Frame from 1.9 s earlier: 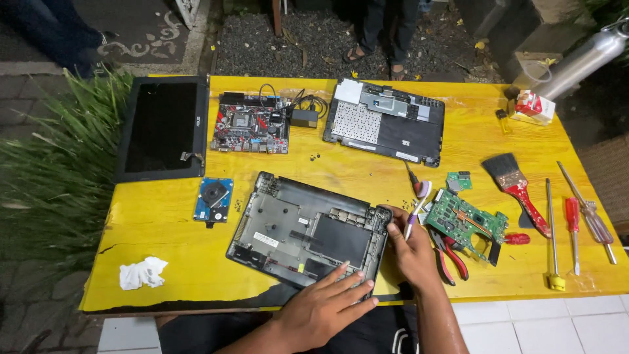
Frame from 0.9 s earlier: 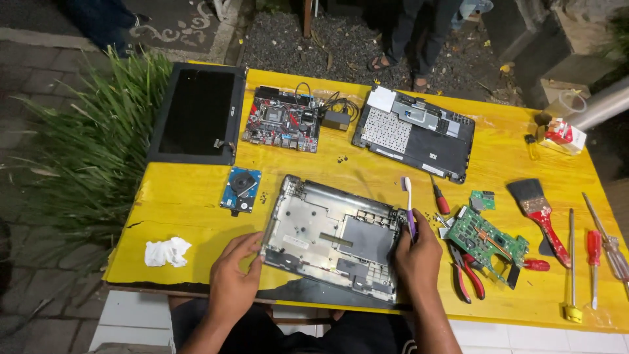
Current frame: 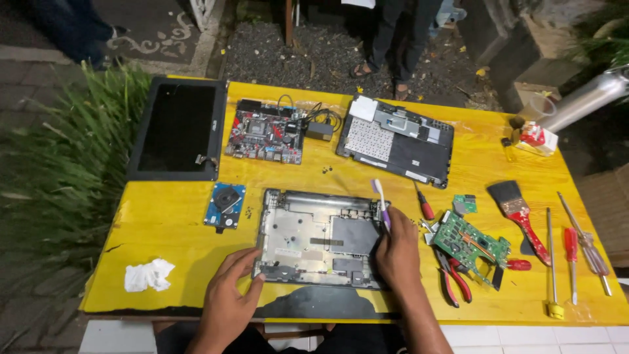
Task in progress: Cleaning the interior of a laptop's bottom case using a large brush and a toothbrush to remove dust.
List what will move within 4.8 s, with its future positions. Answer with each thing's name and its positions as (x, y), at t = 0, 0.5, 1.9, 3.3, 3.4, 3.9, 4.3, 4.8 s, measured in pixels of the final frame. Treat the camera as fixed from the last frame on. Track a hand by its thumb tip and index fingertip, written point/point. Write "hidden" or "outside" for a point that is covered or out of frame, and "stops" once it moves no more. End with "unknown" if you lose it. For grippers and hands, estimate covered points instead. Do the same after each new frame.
purple and white toothbrush: (383, 207) (380, 261) (355, 292) (367, 296) (367, 296) (377, 290) (389, 284) (393, 283)
left hand: (261, 276)/(260, 251) (259, 265)/(254, 243) (277, 289)/(275, 275) (320, 287)/(336, 275) stops
right hand: (389, 233)/(388, 207) (389, 278)/(380, 248) (380, 333)/(368, 297) (386, 336)/(382, 302) (384, 339)/(378, 305) (382, 330)/(384, 295) (391, 318)/(396, 287) (399, 317)/(401, 285)

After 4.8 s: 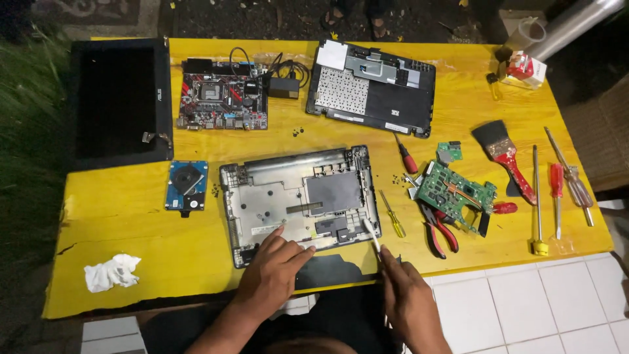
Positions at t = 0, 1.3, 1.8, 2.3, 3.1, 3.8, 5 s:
laptop bottom case: (299, 206) (301, 206) (301, 207) (302, 213) (300, 213) (254, 204) (237, 184)
purple and white toothbrush: (375, 244) (380, 244) (359, 248) (392, 215) (371, 234) (367, 229) (341, 219)
left hand: (297, 257)/(313, 245) (296, 258)/(315, 247) (299, 257)/(313, 247) (295, 261)/(310, 257) (321, 268)/(330, 254) (312, 260)/(283, 297) (297, 259)/(251, 291)
right hand: (383, 276)/(384, 245) (387, 273)/(389, 244) (368, 289)/(367, 251) (411, 249)/(402, 218) (376, 248)/(378, 232) (344, 255)/(350, 262) (377, 244)/(359, 216)

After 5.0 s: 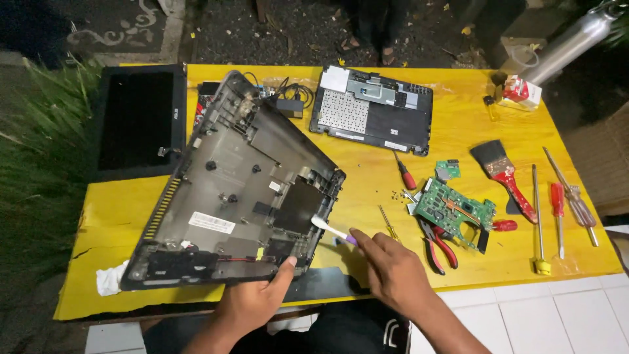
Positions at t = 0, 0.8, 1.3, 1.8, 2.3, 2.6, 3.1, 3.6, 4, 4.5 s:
laptop bottom case: (241, 197) (245, 197) (239, 199) (243, 199) (262, 202) (251, 200) (238, 198) (239, 203) (226, 216) (218, 230)
purple and white toothbrush: (338, 233) (328, 210) (326, 205) (350, 209) (343, 204) (366, 218) (380, 228) (365, 230) (383, 243) (342, 224)
left hand: (295, 271)/(249, 300) (296, 276)/(294, 268) (286, 280)/(275, 294) (281, 272)/(241, 294) (287, 269)/(240, 290) (275, 264)/(246, 279) (268, 254)/(273, 242) (270, 259)/(272, 238) (266, 258)/(270, 243) (263, 262)/(251, 273)
right hand: (373, 258)/(356, 230) (350, 239)/(348, 210) (352, 236)/(341, 205) (366, 237)/(359, 208) (364, 225)/(355, 214) (389, 237)/(378, 225) (404, 255)/(395, 235) (387, 258)/(379, 239) (403, 270)/(397, 250) (367, 271)/(355, 230)

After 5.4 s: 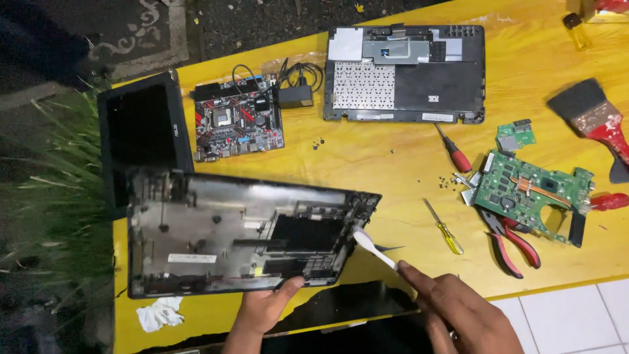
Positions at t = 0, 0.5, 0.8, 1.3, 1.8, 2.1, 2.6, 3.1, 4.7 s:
laptop bottom case: (246, 236) (254, 221) (253, 221) (259, 222) (254, 223) (255, 221) (261, 217) (258, 222) (280, 201)
purple and white toothbrush: (382, 257) (346, 217) (346, 208) (313, 227) (316, 212) (315, 215) (321, 213) (272, 226) (207, 291)
left hand: (299, 280)/(290, 251) (301, 274)/(294, 245) (300, 273)/(299, 242) (303, 270)/(296, 243) (302, 270)/(308, 255) (305, 272)/(309, 253) (303, 276)/(305, 262) (261, 253)/(263, 250) (335, 334)/(336, 330)
right hand: (426, 302)/(400, 266) (381, 266)/(363, 228) (364, 262)/(356, 222) (318, 273)/(328, 222) (313, 257)/(320, 219) (309, 260)/(317, 224) (308, 259)/(317, 223) (270, 280)/(275, 232) (254, 298)/(225, 273)

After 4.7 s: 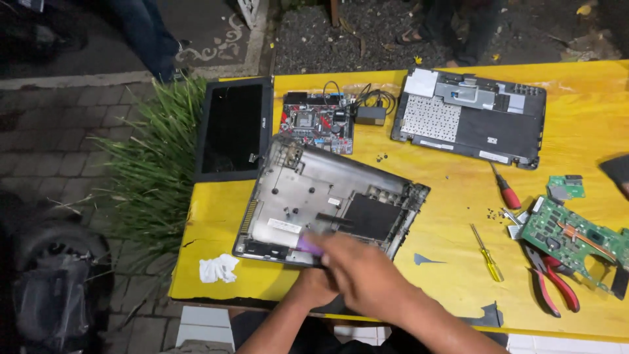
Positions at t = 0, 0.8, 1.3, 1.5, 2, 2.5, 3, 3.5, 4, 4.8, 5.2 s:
purple and white toothbrush: (294, 240) (291, 246) (319, 242) (330, 241) (328, 265) (324, 255) (324, 253) (304, 254) (336, 246) (292, 264) (337, 266)
left hand: (356, 339)/(357, 335) (369, 307)/(372, 299) (364, 269)/(365, 255) (362, 262)/(361, 247) (351, 270)/(349, 275) (349, 271)/(347, 272) (349, 271)/(347, 274) (348, 271)/(344, 274) (360, 267)/(355, 259) (358, 271)/(359, 265) (353, 270)/(353, 269)
right hand: (330, 255)/(309, 230) (329, 261)/(307, 239) (347, 255)/(325, 244) (357, 257)/(337, 242) (357, 278)/(335, 262) (352, 273)/(331, 259) (352, 270)/(332, 253) (334, 273)/(312, 256) (366, 266)/(344, 247) (336, 276)/(309, 257) (374, 279)/(347, 262)

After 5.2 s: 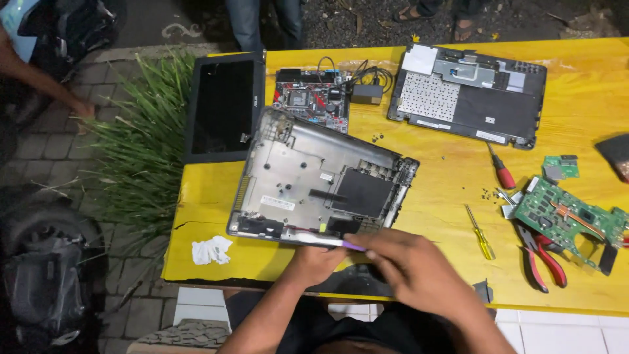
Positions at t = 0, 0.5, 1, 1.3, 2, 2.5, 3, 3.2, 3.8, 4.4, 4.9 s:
laptop bottom case: (319, 183) (314, 182) (301, 185) (293, 190) (299, 183) (301, 181) (301, 179) (301, 179) (309, 179) (319, 179) (298, 181)
purple and white toothbrush: (332, 242) (387, 244) (382, 257) (391, 247) (394, 247) (390, 237) (390, 243) (394, 239) (399, 238) (389, 260) (458, 233)
left hand: (348, 247)/(348, 246) (354, 252)/(327, 254) (349, 249)/(344, 237) (348, 249)/(344, 234) (347, 245)/(310, 257) (346, 245)/(311, 257) (345, 244)/(315, 257) (345, 242)/(341, 242) (347, 243)/(343, 230) (350, 246)/(344, 222) (325, 240)/(305, 237)
right hand: (369, 255)/(343, 238) (408, 268)/(394, 246) (406, 284)/(395, 258) (409, 282)/(402, 254) (419, 280)/(409, 250) (412, 275)/(393, 248) (420, 277)/(404, 247) (420, 281)/(404, 248) (423, 275)/(408, 246) (442, 282)/(408, 254) (472, 268)/(471, 241)

